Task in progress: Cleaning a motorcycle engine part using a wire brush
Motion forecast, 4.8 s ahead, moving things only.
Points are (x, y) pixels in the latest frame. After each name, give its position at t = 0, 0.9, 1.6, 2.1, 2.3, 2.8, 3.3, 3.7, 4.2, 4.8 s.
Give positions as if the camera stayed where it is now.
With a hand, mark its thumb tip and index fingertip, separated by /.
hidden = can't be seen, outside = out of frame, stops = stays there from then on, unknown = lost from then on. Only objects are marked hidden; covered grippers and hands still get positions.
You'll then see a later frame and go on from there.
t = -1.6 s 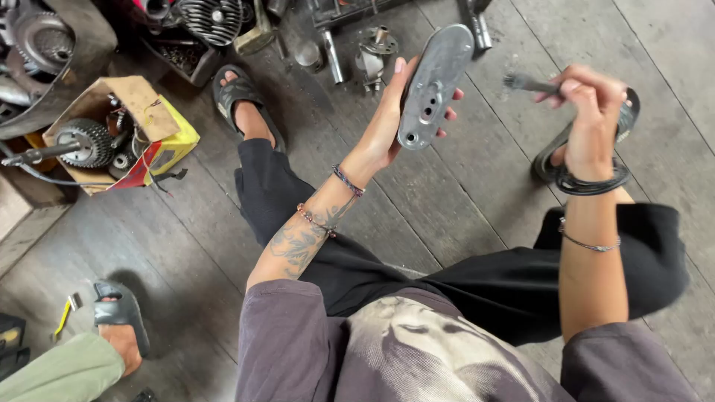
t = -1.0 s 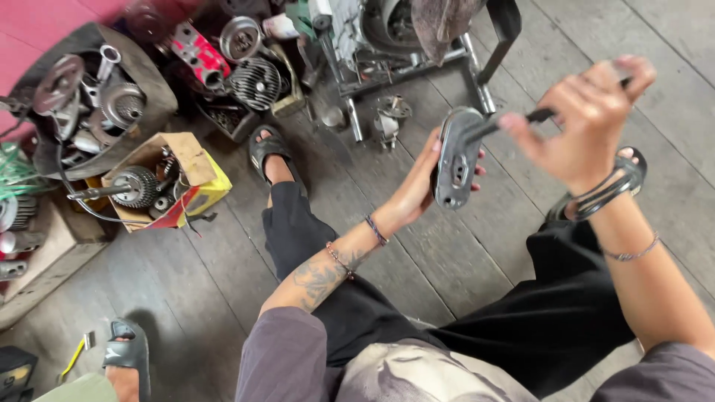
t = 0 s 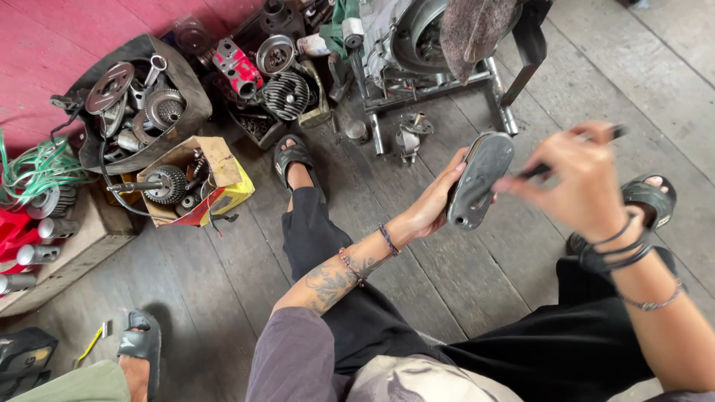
oval metal air filter: (479, 181) (485, 185) (480, 187) (472, 165) (474, 167) (459, 167) (463, 185) (470, 194) (468, 201) (476, 206)
black wire brush: (542, 169) (577, 142) (536, 184) (614, 129) (630, 111) (635, 159) (568, 158) (544, 140) (515, 158) (524, 150)
left hand: (467, 163)/(485, 150) (472, 171)/(491, 167) (466, 171)/(482, 162) (468, 171)/(474, 138) (473, 193)/(479, 147) (449, 163)/(438, 114) (454, 156)/(493, 152) (455, 161)/(489, 170) (465, 167)/(493, 183) (470, 172)/(499, 165)
right hand: (493, 192)/(529, 177) (518, 165)/(563, 155) (485, 214)/(525, 195) (597, 116)/(632, 115) (636, 125)/(615, 133) (653, 125)/(629, 142) (557, 161)/(533, 184) (539, 140)/(514, 152) (506, 167)/(492, 168) (515, 157)/(555, 85)

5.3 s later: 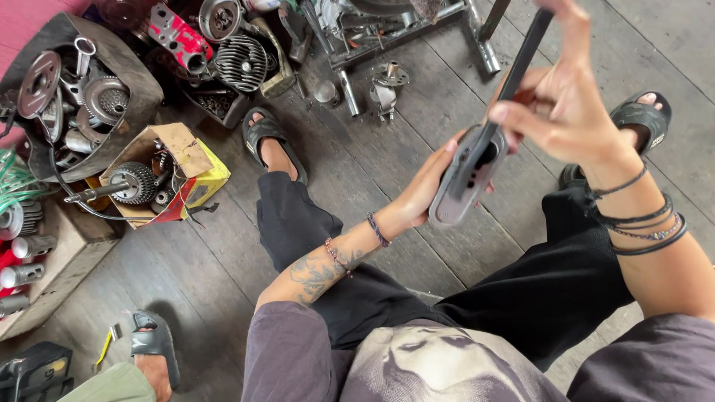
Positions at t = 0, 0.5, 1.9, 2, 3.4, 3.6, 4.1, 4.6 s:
oval metal air filter: (467, 175) (452, 147) (455, 165) (456, 162) (457, 175) (448, 167) stops
black wire brush: (503, 100) (471, 86) (482, 137) (495, 121) (476, 124) (472, 131) (499, 92) (495, 91)
left hand: (456, 141)/(484, 127) (432, 121)/(458, 82) (434, 136)/(460, 108) (431, 136)/(457, 106) (441, 146)/(463, 121) (433, 139)/(455, 112) (437, 137)/(461, 108) (437, 137)/(466, 109)
right hand: (492, 107)/(532, 16) (458, 114)/(489, 1) (475, 157)/(486, 63) (485, 135)/(497, 106) (460, 136)/(494, 22) (459, 145)/(490, 30) (492, 100)/outside (488, 95)/outside

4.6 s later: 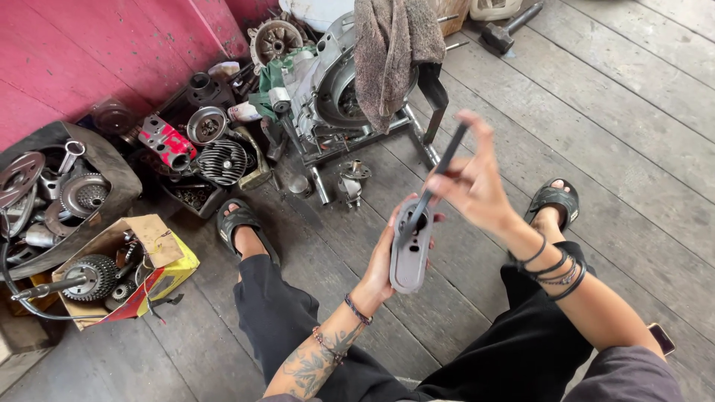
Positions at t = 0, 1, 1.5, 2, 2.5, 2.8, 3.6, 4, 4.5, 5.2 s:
oval metal air filter: (411, 245) (403, 239) (390, 230) (382, 227) (379, 228) (376, 227) (373, 223) (376, 225) (374, 223) (385, 229)
black wire brush: (433, 182) (436, 184) (438, 187) (436, 195) (436, 203) (427, 214) (441, 196) (432, 202) (437, 206) (440, 205)
left hand: (396, 218)/(416, 196) (384, 216)/(397, 192) (367, 211)/(378, 183) (355, 209)/(365, 179) (351, 211)/(358, 182) (352, 209)/(356, 183) (349, 207)/(352, 181) (351, 212)/(357, 182) (348, 211)/(357, 182) (360, 213)/(373, 183)
right hand: (429, 185)/(459, 115) (436, 180)/(491, 126) (440, 183)/(492, 143) (438, 192)/(486, 161) (436, 201)/(482, 169) (427, 209)/(466, 175) (439, 196)/(483, 163) (431, 198)/(471, 173) (434, 199)/(477, 173) (434, 204)/(479, 171)

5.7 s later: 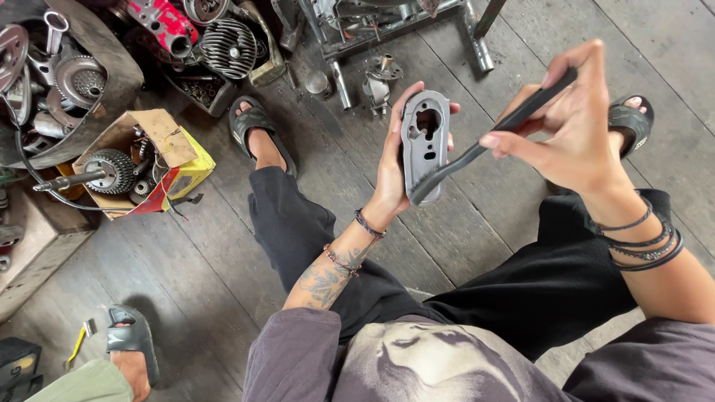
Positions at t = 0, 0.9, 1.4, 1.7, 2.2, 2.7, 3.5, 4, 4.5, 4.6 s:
oval metal air filter: (425, 147) (419, 142) (405, 131) (416, 133) (454, 160) (455, 166) (456, 172) (452, 169) (439, 157) (430, 150)
black wire brush: (494, 135) (498, 148) (575, 56) (553, 108) (538, 117) (520, 136) (532, 124) (524, 127) (498, 157) (515, 138)
left hand: (397, 122)/(422, 87) (389, 119)/(412, 80) (382, 110)/(414, 95) (398, 117)/(390, 79) (438, 135)/(452, 107) (441, 136)/(470, 115) (444, 137)/(470, 117) (438, 133)/(465, 113) (414, 128)/(441, 98) (402, 121)/(427, 91)
right hand: (486, 140)/(553, 86) (505, 143)/(541, 95) (581, 57)/(581, 63) (509, 145)/(498, 145) (493, 145)/(527, 125) (476, 171)/(499, 153) (491, 141)/(525, 130) (479, 153)/(514, 138) (457, 187)/(495, 167) (475, 150)/(520, 143)

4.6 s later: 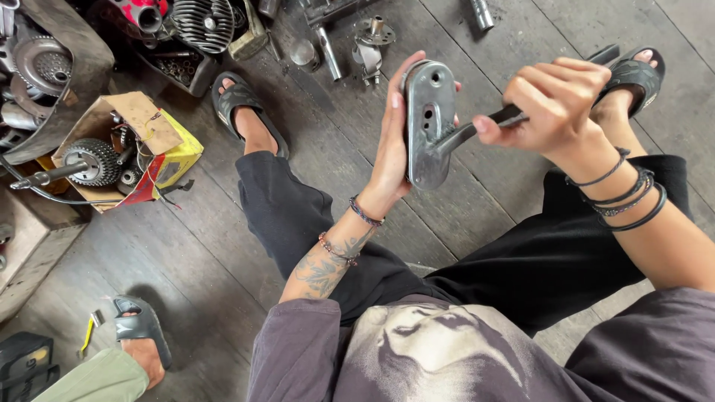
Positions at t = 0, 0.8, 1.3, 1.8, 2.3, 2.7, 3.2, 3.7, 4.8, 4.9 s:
oval metal air filter: (429, 124) (416, 118) (436, 128) (433, 127) (442, 137) stops
black wire brush: (522, 106) (516, 126) (510, 122) (524, 113) (532, 110) (525, 112) (517, 120) (516, 121) (568, 88) (555, 101)
left hand: (397, 94)/(423, 56) (379, 94)/(401, 52) (404, 99)/(432, 67) (402, 99)/(427, 61) (412, 114)/(444, 84) (413, 114)/(437, 92) stops
right hand: (478, 121)/(527, 111) (463, 152)/(517, 141) (458, 158)/(500, 139) (461, 127)/(513, 131) (496, 98)/(550, 119) (475, 112)/(536, 125) (472, 125)/(525, 130) (470, 126)/(523, 128) (495, 103)/(546, 101) (491, 110)/(539, 107)

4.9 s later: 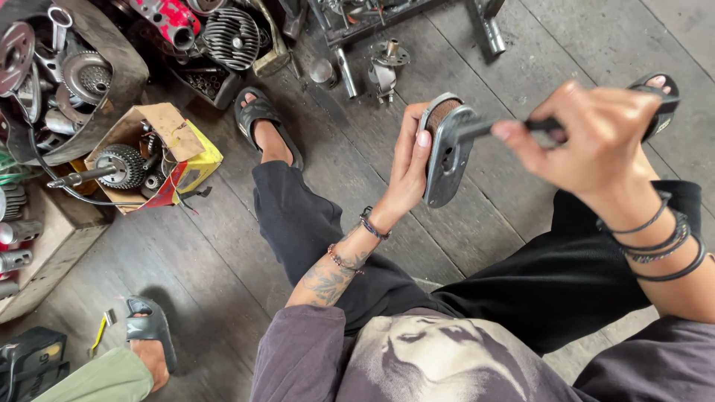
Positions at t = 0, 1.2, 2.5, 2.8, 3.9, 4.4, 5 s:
oval metal air filter: (448, 150) (434, 142) (427, 136) (428, 136) (415, 133) (421, 135) (412, 131)
black wire brush: (559, 122) (545, 139) (545, 139) (549, 136) (525, 140) (549, 135) (504, 167)
left hand: (423, 134)/(441, 113) (406, 124)/(427, 106) (404, 125)/(415, 98) (406, 126)/(419, 103) (386, 124)/(403, 98) (390, 122)/(412, 99) (379, 110)/(400, 99)
right hand: (497, 129)/(544, 127) (475, 145)/(535, 152) (482, 131)/(531, 134) (481, 128)/(534, 133) (466, 146)/(512, 143) (477, 144)/(528, 141) (444, 183)/(490, 175)

